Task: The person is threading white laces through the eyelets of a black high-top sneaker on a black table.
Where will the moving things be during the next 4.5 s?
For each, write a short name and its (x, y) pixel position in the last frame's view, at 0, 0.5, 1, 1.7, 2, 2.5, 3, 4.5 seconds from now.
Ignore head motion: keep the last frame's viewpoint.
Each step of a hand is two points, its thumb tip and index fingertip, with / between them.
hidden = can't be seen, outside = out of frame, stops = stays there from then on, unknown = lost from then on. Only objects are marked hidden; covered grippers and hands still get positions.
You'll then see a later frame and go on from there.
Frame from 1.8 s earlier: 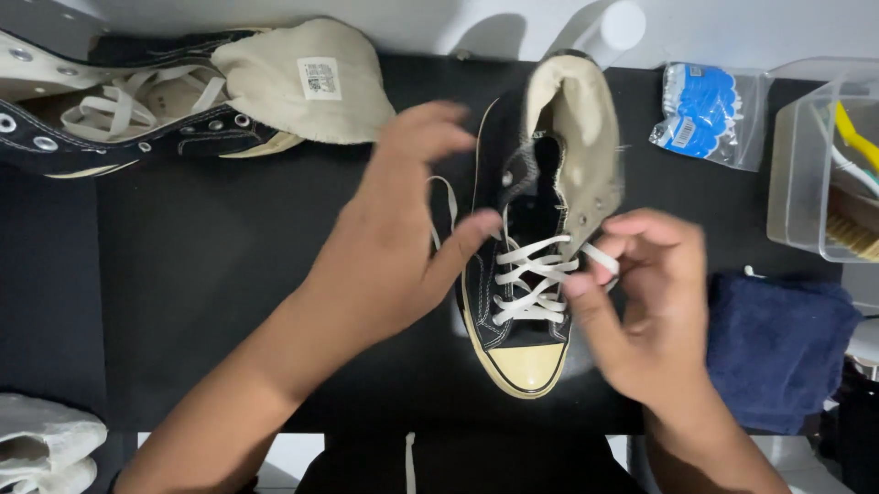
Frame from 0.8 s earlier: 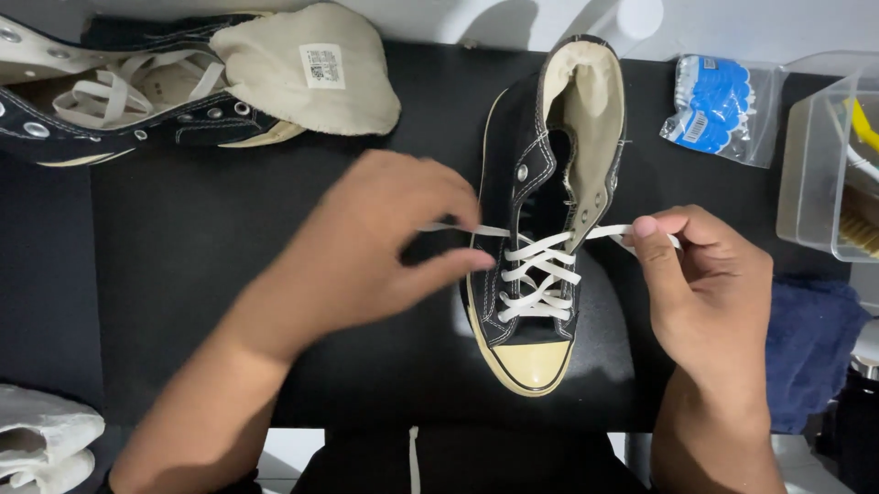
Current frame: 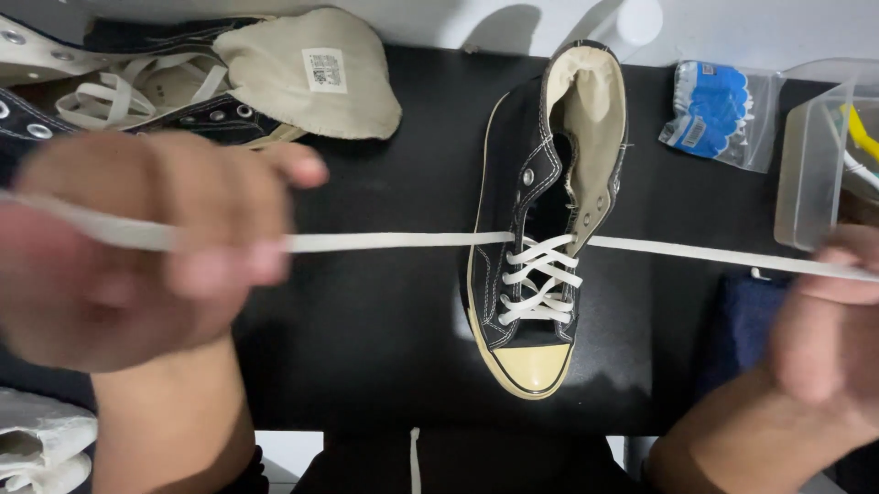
left hand: (96, 231)/(141, 299) (447, 196)/(436, 196) (511, 224)/(508, 218) (507, 218)/(501, 225) (506, 219)/(497, 227) (508, 220)/(502, 227) (509, 221)/(504, 222) (454, 181)/(470, 184)
right hand: outside (844, 269)/(832, 266) (668, 241)/(678, 223) (672, 225)/(673, 225) outside outside/(791, 306) (802, 270)/(812, 263) (601, 207)/(632, 226)

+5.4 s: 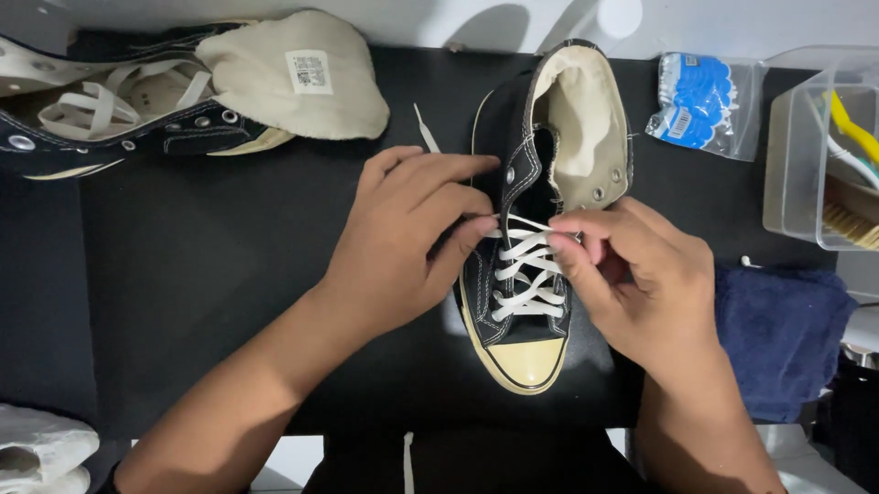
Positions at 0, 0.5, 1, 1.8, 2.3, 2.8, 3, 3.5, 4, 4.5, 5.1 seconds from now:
left hand: (491, 219)/(488, 214) (477, 211)/(479, 210) (460, 202)/(459, 203) (463, 202)/(449, 205) (464, 200)/(447, 203) (461, 197)/(448, 200) (466, 202)/(454, 201) (522, 259)/(494, 220) (479, 248)/(521, 234) (531, 211)/(509, 249) (518, 251)/(496, 249)
right hand: (554, 239)/(557, 233) (461, 328)/(455, 301) (447, 301)/(442, 288) (474, 306)/(471, 290) (446, 386)/(462, 360) (452, 389)/(478, 395) (550, 389)/(550, 383) (663, 241)/(667, 237) (580, 208)/(592, 228) (586, 213)/(593, 227) (583, 216)/(590, 228)

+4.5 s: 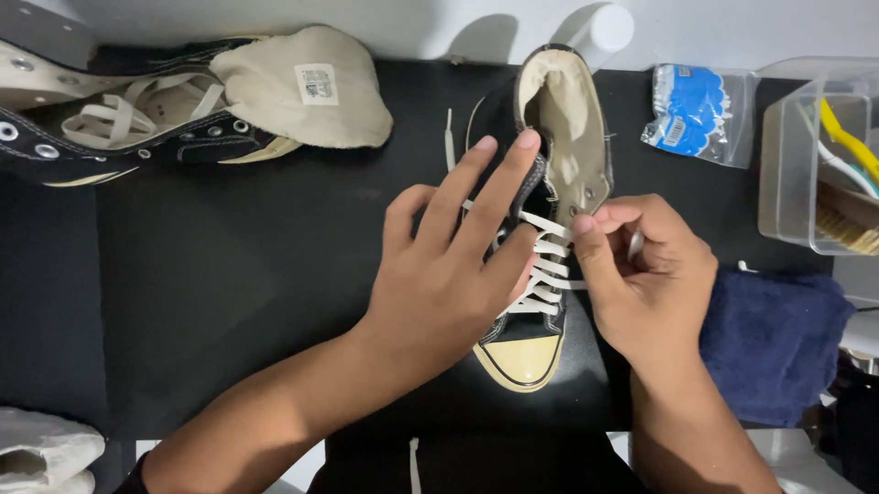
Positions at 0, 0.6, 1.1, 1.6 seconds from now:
left hand: (530, 214)/(509, 250) (518, 253)/(497, 251) (498, 242)/(501, 246) (483, 224)/(492, 207)
right hand: (584, 216)/(591, 231) (581, 219)/(588, 232) (579, 219)/(587, 231) (614, 212)/(613, 225)

